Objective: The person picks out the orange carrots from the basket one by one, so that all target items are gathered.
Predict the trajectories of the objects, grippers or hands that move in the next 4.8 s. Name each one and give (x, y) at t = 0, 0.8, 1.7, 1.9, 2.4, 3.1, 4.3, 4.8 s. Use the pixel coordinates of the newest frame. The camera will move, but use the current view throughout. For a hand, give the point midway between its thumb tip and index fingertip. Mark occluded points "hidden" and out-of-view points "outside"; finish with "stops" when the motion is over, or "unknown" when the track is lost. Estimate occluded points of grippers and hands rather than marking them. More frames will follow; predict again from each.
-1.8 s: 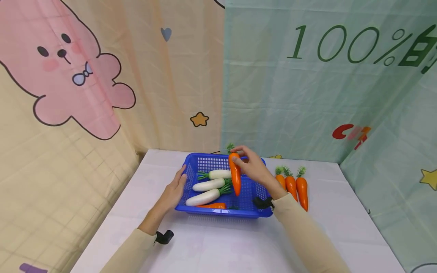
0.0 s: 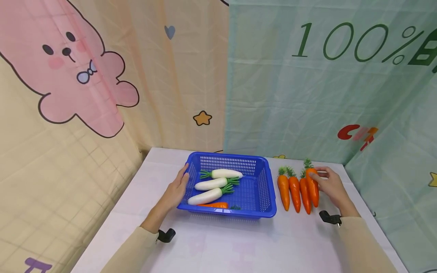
orange carrot: (313, 187) (322, 192) (318, 196) stops
right hand: (314, 172) (325, 180) (319, 184) (321, 182) (315, 174) (277, 166) (225, 192) (219, 203)

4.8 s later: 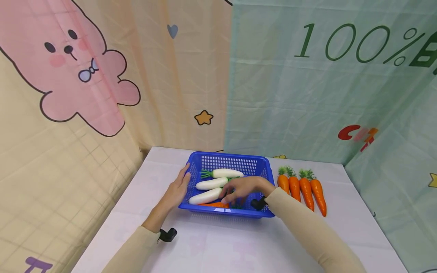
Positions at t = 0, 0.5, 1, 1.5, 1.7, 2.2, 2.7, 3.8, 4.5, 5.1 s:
orange carrot: (216, 205) (215, 205) (216, 203) (216, 199) (218, 195) (222, 185) (235, 177) (269, 155) (296, 164) (320, 176)
right hand: (220, 203) (219, 208) (221, 204) (222, 197) (223, 192) (229, 182) (241, 169) (286, 145) (310, 152) (328, 161)

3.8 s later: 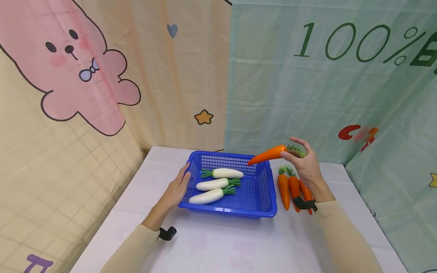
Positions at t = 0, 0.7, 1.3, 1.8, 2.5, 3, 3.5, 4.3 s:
orange carrot: (268, 155) (296, 164) (320, 176) (330, 187) (330, 194) stops
right hand: (286, 144) (310, 151) (328, 161) (334, 171) (335, 179) (332, 182) stops

